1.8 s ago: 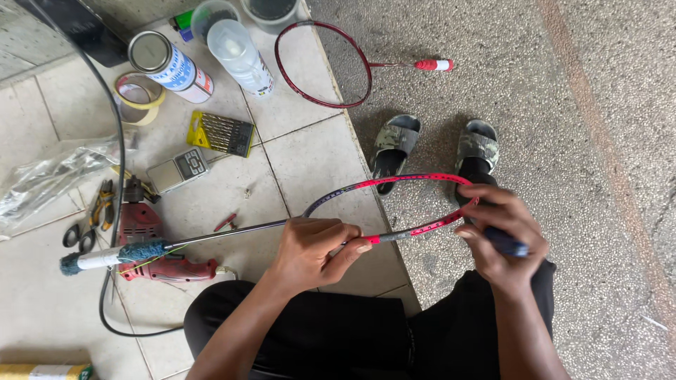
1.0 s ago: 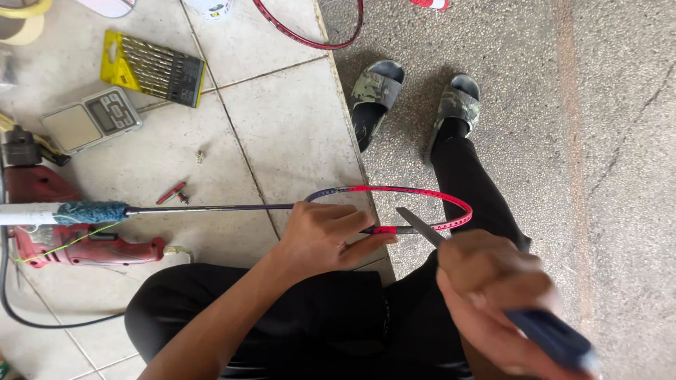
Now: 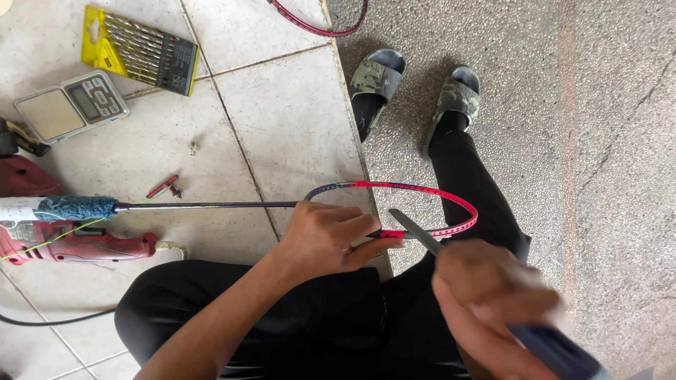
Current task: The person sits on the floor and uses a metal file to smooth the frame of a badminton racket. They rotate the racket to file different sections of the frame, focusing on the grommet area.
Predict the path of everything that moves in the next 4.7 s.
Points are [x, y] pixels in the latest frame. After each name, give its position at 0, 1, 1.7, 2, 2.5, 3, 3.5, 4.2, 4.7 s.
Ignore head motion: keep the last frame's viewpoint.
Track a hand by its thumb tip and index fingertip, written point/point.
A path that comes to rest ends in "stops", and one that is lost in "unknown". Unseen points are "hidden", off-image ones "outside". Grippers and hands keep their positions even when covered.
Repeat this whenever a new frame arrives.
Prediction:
pink and navy badminton racket: [298, 204] [301, 203] [302, 204] [298, 194] [290, 159] [290, 154] [292, 150] [292, 153] [292, 157]
metal file with blue handle: [449, 255] [439, 246] [467, 247] [540, 256] [586, 138] [405, 205] [400, 195] [397, 180] [399, 200]
left hand: [400, 241]/[364, 239] [402, 239]/[365, 239] [402, 241]/[368, 236] [400, 227]/[365, 222] [385, 185]/[378, 182] [383, 178]/[382, 182] [383, 173]/[382, 182] [382, 182]/[380, 188] [380, 189]/[378, 193]
right hand: [557, 374]/[498, 317] [566, 374]/[478, 297] outside/[526, 300] [652, 330]/[623, 270] [569, 212]/[581, 191] [415, 242]/[417, 222] [411, 230]/[405, 203] [414, 222]/[410, 194] [415, 235]/[408, 209]

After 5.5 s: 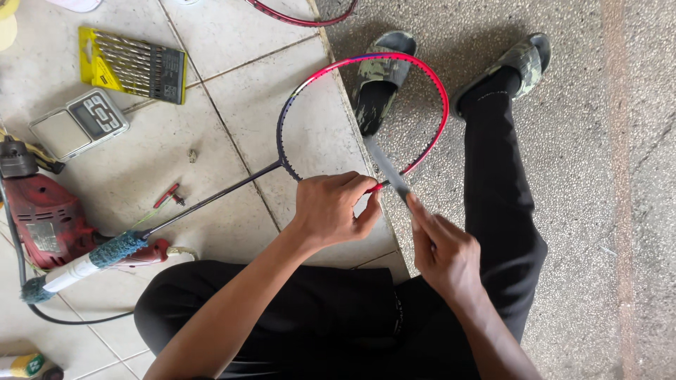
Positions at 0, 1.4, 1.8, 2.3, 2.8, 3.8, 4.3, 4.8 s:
pink and navy badminton racket: [282, 161] [292, 167] [288, 165] [272, 167] [275, 167] [279, 171] [273, 192] [246, 215]
metal file with blue handle: [396, 182] [397, 202] [399, 195] [390, 156] [396, 193] [392, 167] [393, 171] [373, 157]
left hand: [375, 191]/[374, 193] [372, 192]/[372, 197] [378, 190]/[380, 196] [365, 183]/[369, 190] [367, 190]/[370, 195] [372, 190]/[373, 196] [363, 189]/[368, 204] [330, 165]/[340, 185]
right hand: [417, 222]/[405, 197] [417, 235]/[406, 213] [420, 233]/[408, 209] [413, 210]/[402, 182] [416, 236]/[405, 209] [415, 218]/[411, 189] [413, 226]/[402, 198] [394, 204]/[382, 183]

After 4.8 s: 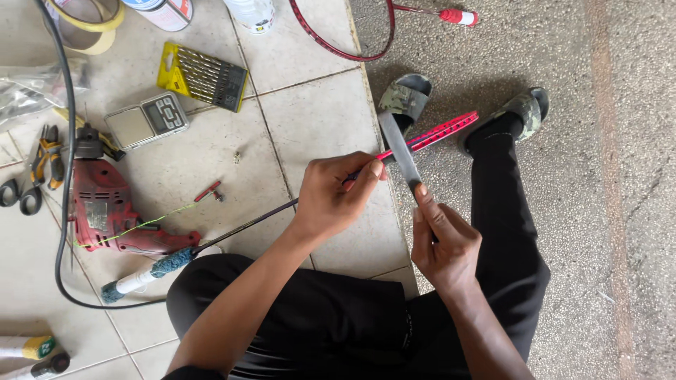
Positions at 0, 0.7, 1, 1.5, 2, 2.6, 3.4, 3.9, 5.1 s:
pink and navy badminton racket: [299, 201] [283, 199] [280, 197] [278, 198] [277, 201] [293, 200] [302, 193] [311, 198] [291, 194]
metal file with blue handle: [407, 165] [383, 110] [381, 128] [379, 112] [375, 137] [396, 134] [405, 174] [418, 209] [420, 216]
left hand: [376, 164]/[381, 183] [360, 130]/[364, 157] [357, 126]/[362, 151] [350, 119]/[359, 144] [353, 122]/[360, 145] [371, 152]/[372, 176] [380, 180]/[384, 191] [387, 197]/[390, 202] [377, 197]/[374, 206]
right hand: [421, 208]/[414, 186] [399, 159]/[392, 134] [399, 166]/[392, 144] [393, 148]/[387, 127] [394, 164]/[386, 147] [410, 185]/[402, 159] [418, 222]/[415, 198] [429, 249]/[429, 223] [430, 253]/[432, 231]

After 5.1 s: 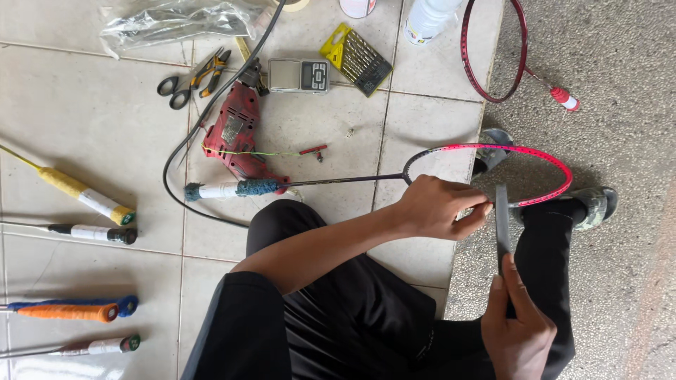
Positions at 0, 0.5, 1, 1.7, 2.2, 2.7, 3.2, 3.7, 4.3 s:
pink and navy badminton racket: [405, 175] [413, 174] [423, 179] [425, 177] [425, 178] [417, 185] [418, 184] [426, 181] [416, 187]
metal file with blue handle: [504, 239] [497, 224] [506, 211] [504, 230] [509, 202] [492, 245] [486, 249] [500, 220] [509, 198]
left hand: [483, 205]/[472, 213] [486, 212]/[476, 218] [486, 220]/[480, 226] [487, 217]/[482, 225] [488, 217]/[481, 225] [478, 231]/[471, 236] [478, 230]/[470, 236] [482, 216]/[480, 226] [486, 193]/[471, 212]
right hand: [500, 273]/[511, 254] [498, 270]/[506, 248] [503, 257]/[508, 236] [503, 269]/[506, 246] [509, 251]/[514, 227] [495, 282]/[497, 258] [490, 284]/[492, 262] [497, 260]/[502, 238] [504, 240]/[506, 217]

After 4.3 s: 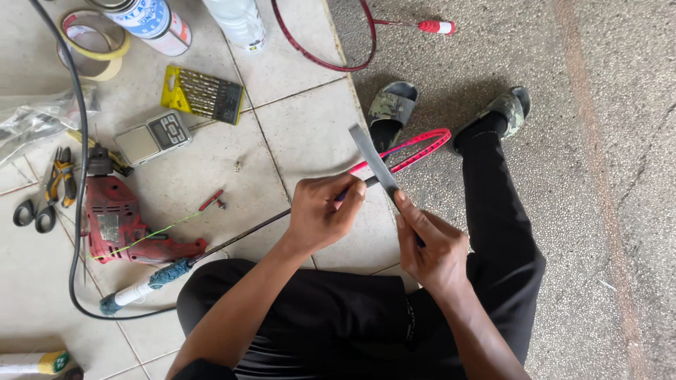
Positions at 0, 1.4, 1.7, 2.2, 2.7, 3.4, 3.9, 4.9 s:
pink and navy badminton racket: [290, 210] [277, 208] [274, 210] [269, 212] [264, 202] [267, 202] [268, 194] [307, 150]
metal file with blue handle: [383, 175] [372, 184] [372, 172] [376, 193] [421, 234] [465, 239] [503, 144] [462, 129]
left hand: [358, 183]/[355, 207] [344, 166]/[342, 194] [340, 170]/[339, 195] [334, 170]/[342, 182] [338, 200]/[337, 213] [350, 219]/[348, 223] [372, 215]/[384, 206] [316, 129]/[322, 106]
right hand: [400, 217]/[388, 196] [387, 220]/[380, 199] [388, 215]/[385, 193] [394, 235]/[394, 211] [421, 247]/[408, 242] [425, 237]/[431, 251] [447, 174]/[433, 171] [449, 149]/[445, 133]

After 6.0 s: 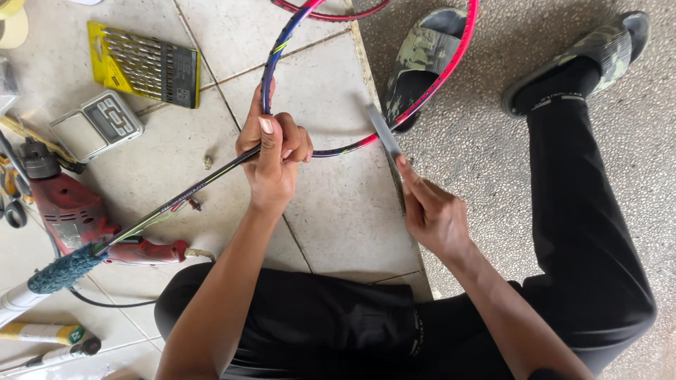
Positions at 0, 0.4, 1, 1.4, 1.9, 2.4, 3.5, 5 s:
pink and navy badminton racket: [264, 148] [268, 157] [276, 165] [302, 172] [316, 190] [312, 183] [327, 220] [338, 255]
left hand: [267, 121]/[270, 80] [273, 132]/[281, 95] [286, 144]/[301, 109] [311, 172]/[332, 163] [323, 197]/[351, 177] [317, 187]/[349, 171] [350, 237]/[367, 223] [374, 264]/[347, 250]

